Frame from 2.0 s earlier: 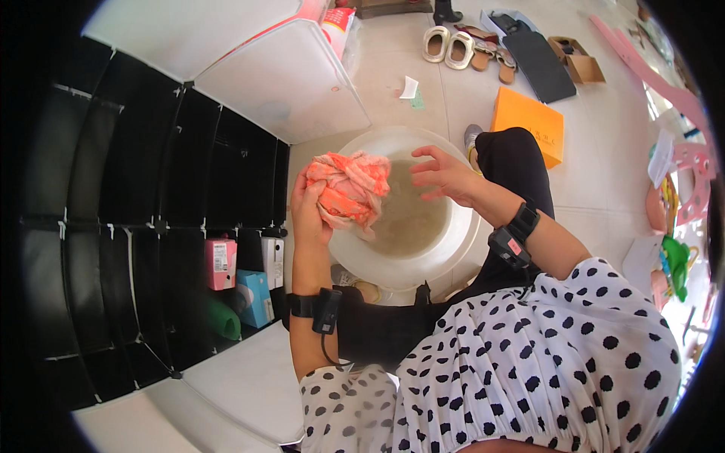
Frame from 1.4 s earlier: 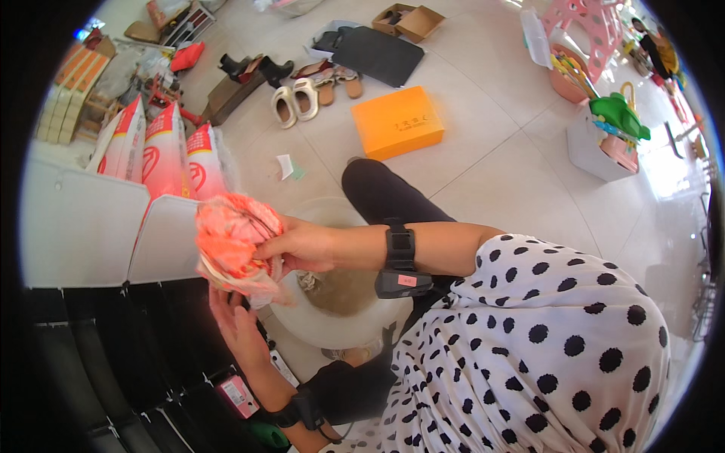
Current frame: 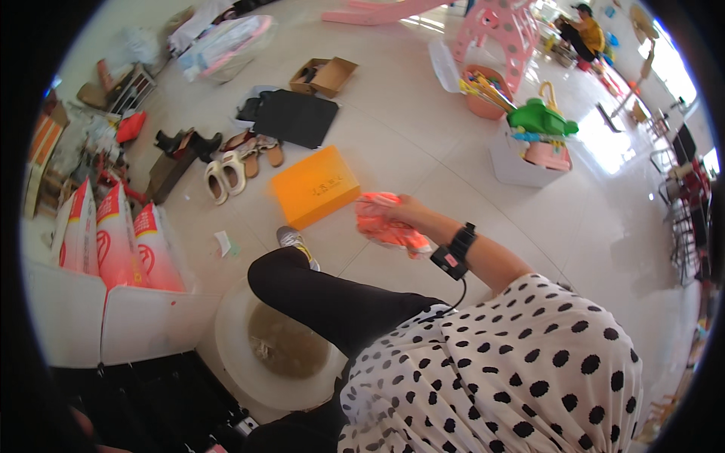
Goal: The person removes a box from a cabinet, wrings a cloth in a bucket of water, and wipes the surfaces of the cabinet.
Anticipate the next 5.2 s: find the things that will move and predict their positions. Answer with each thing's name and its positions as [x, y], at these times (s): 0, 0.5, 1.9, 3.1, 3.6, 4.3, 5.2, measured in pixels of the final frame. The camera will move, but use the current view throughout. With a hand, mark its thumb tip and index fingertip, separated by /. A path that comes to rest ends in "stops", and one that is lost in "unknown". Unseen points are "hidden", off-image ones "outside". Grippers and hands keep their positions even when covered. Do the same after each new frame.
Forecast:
orange and white towel: [387, 223] [370, 209] [455, 222] hidden hidden hidden hidden
right hand: [382, 217]/[383, 206] [363, 192]/[362, 207] [458, 211]/[456, 214] [498, 113]/[488, 115] [358, 154]/[348, 151] [234, 310]/[220, 315] [186, 353]/[185, 357]

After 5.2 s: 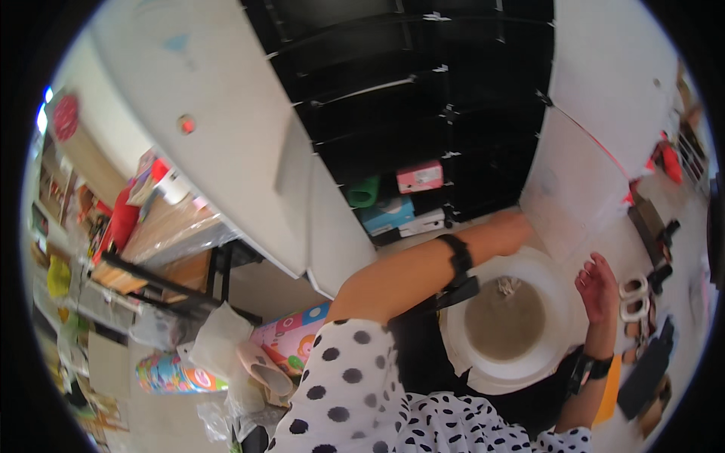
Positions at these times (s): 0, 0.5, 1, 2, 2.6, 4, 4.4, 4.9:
small off-white rag: [507, 287] [507, 287] [512, 281] [502, 321] [492, 349] [489, 326] [499, 316] [486, 325]
left hand: [512, 244]/[516, 240] [492, 309]/[493, 305] [503, 303]/[508, 291] [491, 323]/[495, 318] [494, 353]/[489, 354] [480, 336]/[485, 333] [490, 307]/[491, 301] [472, 324]/[475, 321]
right hand: [600, 262]/[594, 255] [600, 258]/[595, 253] [589, 268]/[585, 265] [584, 274]/[583, 269] [583, 274]/[583, 268] [571, 286]/[573, 274] [569, 285]/[571, 273] [566, 283]/[567, 272]

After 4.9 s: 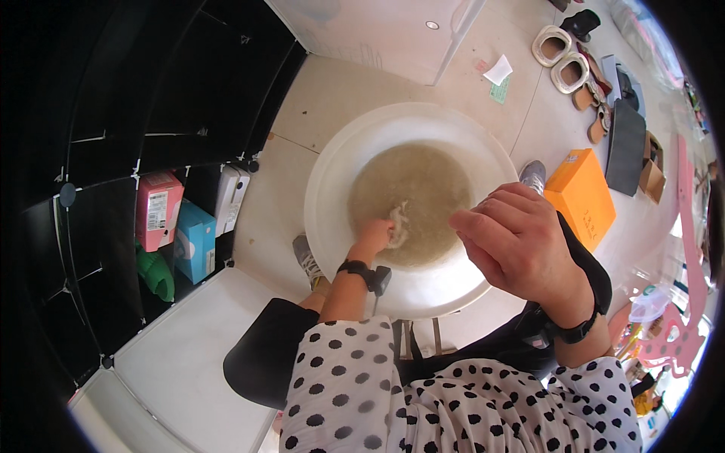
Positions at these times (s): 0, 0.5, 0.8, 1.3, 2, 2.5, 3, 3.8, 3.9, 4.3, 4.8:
small off-white rag: [398, 224] [393, 223] [411, 238] [410, 220] [412, 229] [455, 216] [451, 214] [446, 210] [446, 202] [456, 213] [455, 227]
left hand: [382, 227]/[383, 219] [381, 220]/[384, 207] [413, 246]/[410, 237] [411, 208]/[413, 203] [434, 203]/[432, 226] [472, 214]/[464, 228] [475, 208]/[466, 219] [463, 216]/[454, 212] [461, 216]/[450, 204] [464, 215]/[455, 207] [456, 216]/[449, 213]
right hand: [474, 233]/[467, 221] [473, 237]/[466, 226] [468, 233]/[467, 222] [486, 217]/[501, 213] [531, 184]/[530, 178] [539, 164]/[534, 157] [543, 154]/[541, 149] [564, 155]/[563, 149] [554, 157]/[555, 147] [554, 152]/[552, 143] [541, 155]/[540, 149]

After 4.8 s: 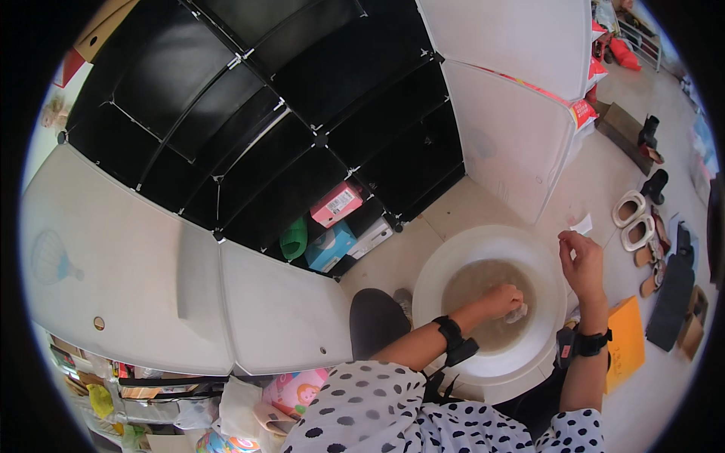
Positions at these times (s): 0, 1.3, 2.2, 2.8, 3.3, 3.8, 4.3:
small off-white rag: [517, 311] [346, 206] [302, 199] [299, 181] [277, 217] [284, 221] [297, 175]
left hand: [520, 303]/[517, 302] [325, 194]/[334, 195] [308, 191]/[304, 193] [296, 175]/[295, 169] [276, 222]/[273, 225] [271, 218]/[271, 219] [295, 170]/[293, 171]
right hand: [566, 242]/[565, 237] [552, 234]/[550, 232] [544, 249]/[541, 247] [548, 257]/[545, 255] [539, 259]/[536, 257] [542, 254]/[539, 251] [535, 260]/[531, 257]

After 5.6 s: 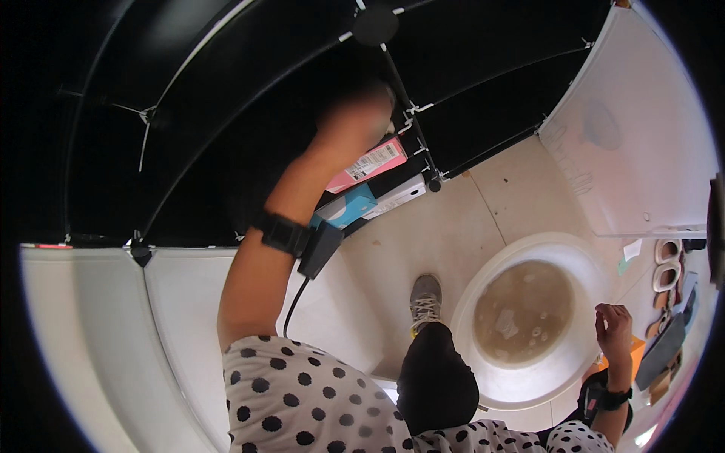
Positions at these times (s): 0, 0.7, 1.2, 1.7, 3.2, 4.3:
small off-white rag: [386, 102] [316, 114] [312, 95] [377, 81] [394, 117] [240, 187]
left hand: [379, 124]/[391, 109] [291, 118]/[287, 96] [296, 107]/[291, 98] [362, 97]/[353, 82] [377, 129]/[381, 116] [256, 190]/[252, 189]

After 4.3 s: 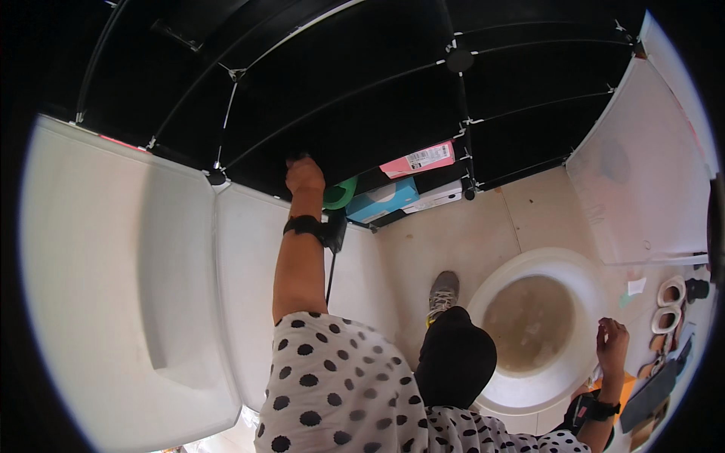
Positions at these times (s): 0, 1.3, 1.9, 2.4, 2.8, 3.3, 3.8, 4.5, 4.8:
small off-white rag: [299, 159] hidden [401, 130] [302, 131] [348, 83] [441, 119] [521, 310] [524, 337] [517, 325]
left hand: [313, 164]/[309, 163] [295, 133]/[289, 123] [401, 143]/[396, 138] [309, 113]/[301, 115] [340, 85]/[334, 84] [432, 119]/[440, 113] [514, 310]/[524, 305] [516, 322]/[518, 315] [511, 312]/[512, 306]
right hand: [606, 326]/[604, 324] [603, 328]/[601, 325] [606, 327]/[606, 325] [602, 336]/[602, 332] [598, 333]/[598, 329] [601, 331]/[601, 327] [608, 328]/[611, 325] [609, 386]/[617, 376] [607, 393]/[616, 381]

